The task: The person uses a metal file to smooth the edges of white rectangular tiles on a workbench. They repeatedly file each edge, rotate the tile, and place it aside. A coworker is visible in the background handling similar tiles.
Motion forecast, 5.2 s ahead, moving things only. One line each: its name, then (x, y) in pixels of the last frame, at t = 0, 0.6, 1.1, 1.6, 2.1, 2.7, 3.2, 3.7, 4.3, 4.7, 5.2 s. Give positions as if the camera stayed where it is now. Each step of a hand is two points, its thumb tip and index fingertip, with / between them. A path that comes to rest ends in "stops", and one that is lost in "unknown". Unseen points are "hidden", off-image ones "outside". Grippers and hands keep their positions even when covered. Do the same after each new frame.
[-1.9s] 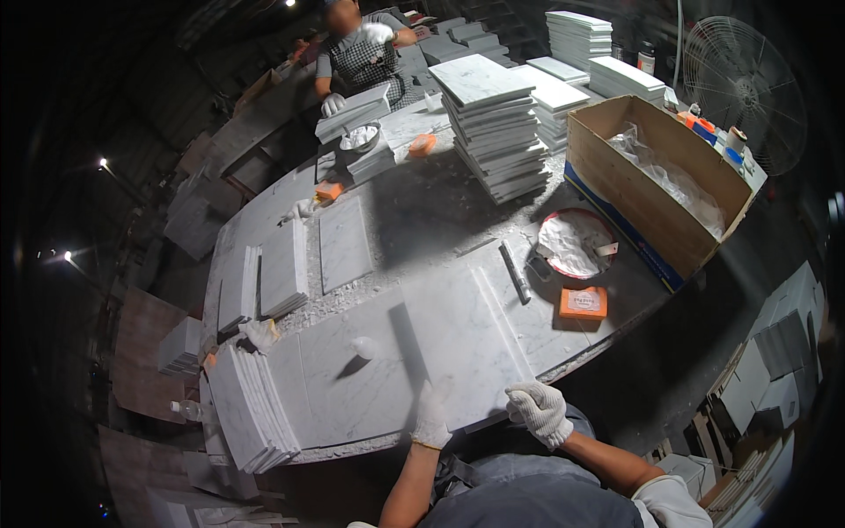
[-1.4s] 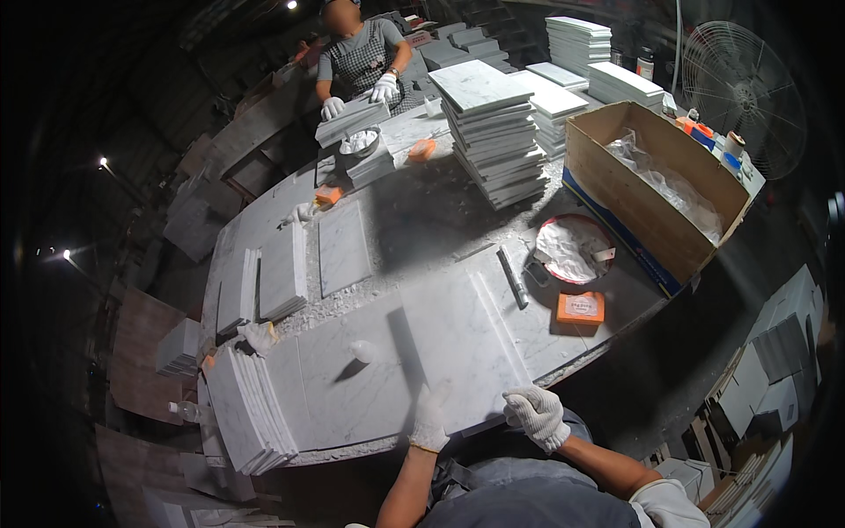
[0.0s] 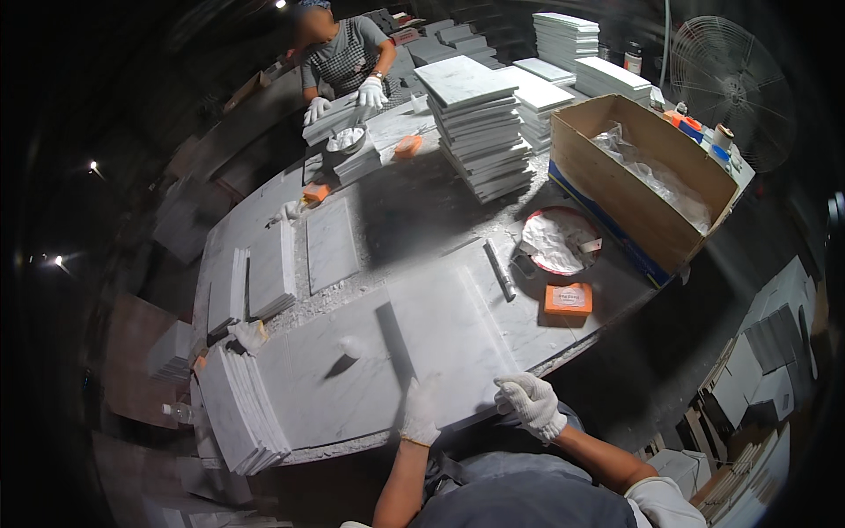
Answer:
white marble tile: (446, 343) (450, 341) (449, 342) (450, 344) (465, 354) stops
flat dark metal blade: hidden hidden hidden hidden (557, 339) (519, 370) (513, 369) (513, 397) (500, 332) (498, 348) (509, 377)
left hand: (428, 375)/(437, 371) (432, 374)/(433, 367) (434, 378)/(430, 368) (432, 377)/(434, 370) (447, 383)/(444, 371) (459, 379)/(455, 367) (460, 377)/(455, 367) (459, 377)/(457, 366) (449, 378)/(449, 367) stops
right hand: (505, 387)/(498, 383) (524, 300)/(525, 270) (532, 249)/(533, 247) (540, 236)/(536, 232) (570, 348)/(571, 340) (543, 378)/(539, 373) (541, 376)/(531, 368) (535, 396)/(532, 396) (525, 343)/(517, 331) (526, 353)/(515, 342) (537, 387)/(530, 384)

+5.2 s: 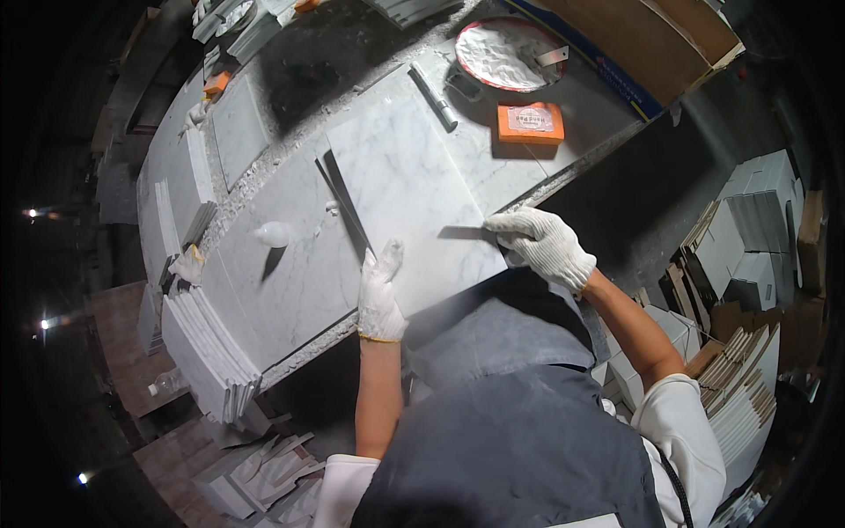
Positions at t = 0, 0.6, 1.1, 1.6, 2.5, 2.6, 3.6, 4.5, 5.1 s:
white marble tile: (411, 206) (410, 203) (413, 204) (379, 199) (360, 187) (358, 182) (393, 199) stops
flat dark metal blade: (466, 232) (470, 246) (538, 253) (572, 229) hidden hidden hidden (449, 195) (454, 204)
left hand: (392, 244)/(390, 232) (394, 242)/(393, 227) (399, 238)/(396, 225) (371, 242)/(358, 226) (351, 241)/(334, 225) (345, 234)/(330, 217) (378, 242)/(377, 232) (383, 241)/(383, 235) (386, 237)/(383, 230)
right hand: (504, 242)/(495, 239) (518, 258)/(490, 238) (559, 274)/(553, 252) (554, 250)/(551, 243) (490, 287)/(479, 278) (496, 292)/(477, 275) outside (462, 229)/(454, 227) (461, 234)/(452, 234)

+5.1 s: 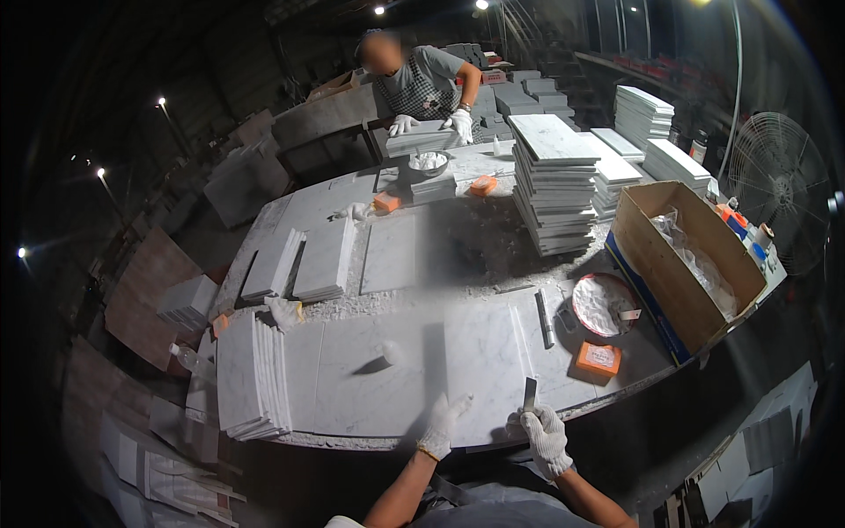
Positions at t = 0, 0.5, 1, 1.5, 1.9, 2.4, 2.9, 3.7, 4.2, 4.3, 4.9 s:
flat dark metal blade: (529, 395) (534, 397) (476, 375) (491, 347) (483, 397) (471, 363) (478, 317) (462, 362) (472, 310) (480, 301) (471, 372)
right hand: (525, 416)/(518, 414) (528, 415)/(525, 410) (491, 389)/(492, 375) (510, 359)/(511, 350) (508, 399)/(506, 386) (499, 363)/(501, 353) (498, 327)/(499, 318) (490, 359)/(489, 349) (491, 317)/(493, 308) (495, 308)/(497, 299) (502, 369)/(499, 361)

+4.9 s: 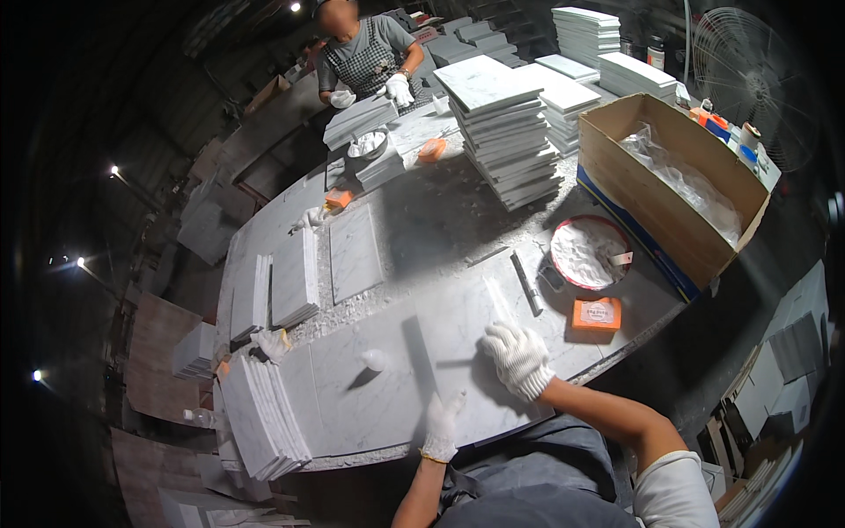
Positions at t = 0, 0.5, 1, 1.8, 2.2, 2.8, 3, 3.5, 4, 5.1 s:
white marble tile: (467, 363) (466, 361) (466, 358) (451, 339) (428, 327) (413, 326) (415, 327) (426, 299) (428, 186) (370, 246)
flat dark metal blade: (459, 362) (460, 386) (502, 388) (566, 387) (566, 382) (517, 427) (484, 429) (526, 404) (526, 355) (536, 352)
left hand: (461, 394)/(457, 388) (464, 395)/(458, 387) (458, 394)/(457, 387) (437, 382)/(432, 370) (418, 378)/(409, 362) (401, 368)/(395, 352) (408, 367)/(399, 354) (407, 331)/(401, 314) (394, 198)/(400, 189) (328, 269)/(336, 262)
right hand: (492, 351)/(486, 343) (494, 370)/(487, 360) (494, 400)/(485, 392) (579, 399)/(577, 386) (572, 398)/(567, 390) (534, 416)/(528, 403) (516, 418)/(505, 399) (538, 408)/(531, 400) (543, 363)/(537, 354) (549, 363)/(546, 352)

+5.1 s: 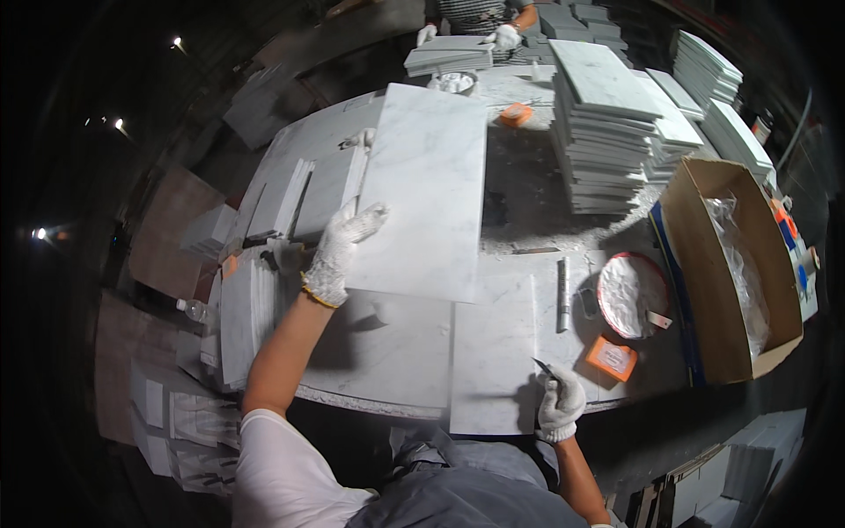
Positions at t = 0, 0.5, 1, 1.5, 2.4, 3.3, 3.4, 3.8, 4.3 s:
white marble tile: (421, 191) (275, 240) (236, 237) (251, 195) (271, 198) (269, 184) (272, 195) stops
flat dark metal blade: (543, 366) (518, 355) (489, 331) (507, 339) (526, 349) (498, 331) (496, 331) (490, 324) (510, 364)
left hand: (373, 210)/(383, 205) (259, 257)/(266, 250) (227, 252)/(232, 246) (248, 209)/(251, 208) (262, 214)/(263, 218) (278, 195)/(273, 192) (286, 206)/(283, 205) (296, 124)/(300, 135) (450, 396)/(464, 384)
right hand: (549, 381)/(551, 370) (519, 367)/(519, 361) (508, 344)/(500, 335) (523, 354)/(520, 345) (541, 364)/(539, 358) (514, 350)/(512, 342) (511, 349)/(509, 342) (498, 347)/(498, 338) (524, 380)/(518, 376)

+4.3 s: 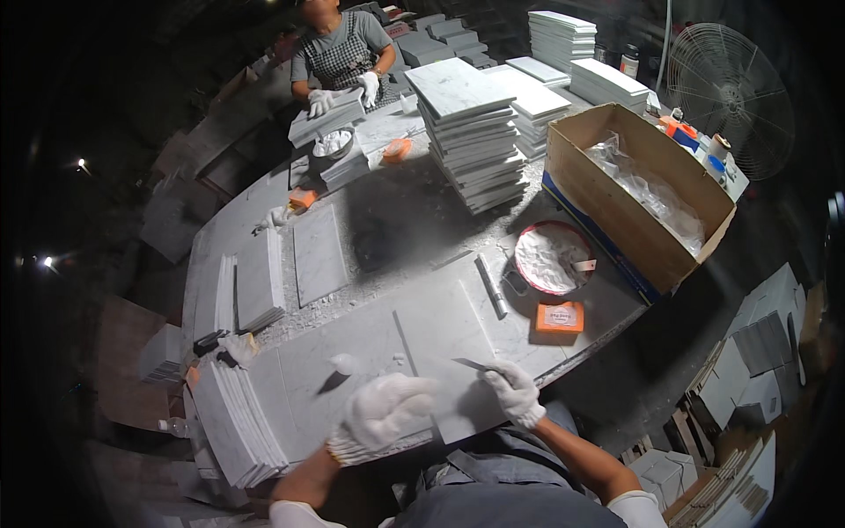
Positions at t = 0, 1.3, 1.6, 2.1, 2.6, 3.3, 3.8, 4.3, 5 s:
flat dark metal blade: (471, 364) (521, 398) (514, 390) (493, 382) (474, 371) (471, 354) (478, 362) (481, 362) (488, 382)
powder-coated metal blade: (582, 265) (582, 265) (582, 265) (582, 265) (582, 265) (582, 265) (579, 263) (580, 264) (508, 368)
left hand: (423, 406)/(430, 391) (494, 399)/(494, 394) (520, 414)/(524, 414) (502, 400)/(503, 403) (486, 393)/(486, 385) (471, 379)/(471, 373) (476, 386)/(478, 383) (479, 386)/(479, 382) (483, 396)/(479, 392)
right hand: (490, 372)/(483, 371) (538, 418)/(532, 406) (525, 418)/(523, 399) (516, 417)/(516, 394) (530, 407)/(524, 404) (586, 342)/(601, 321) (579, 272)/(583, 257) (592, 259)/(595, 257) (527, 379)/(529, 361)

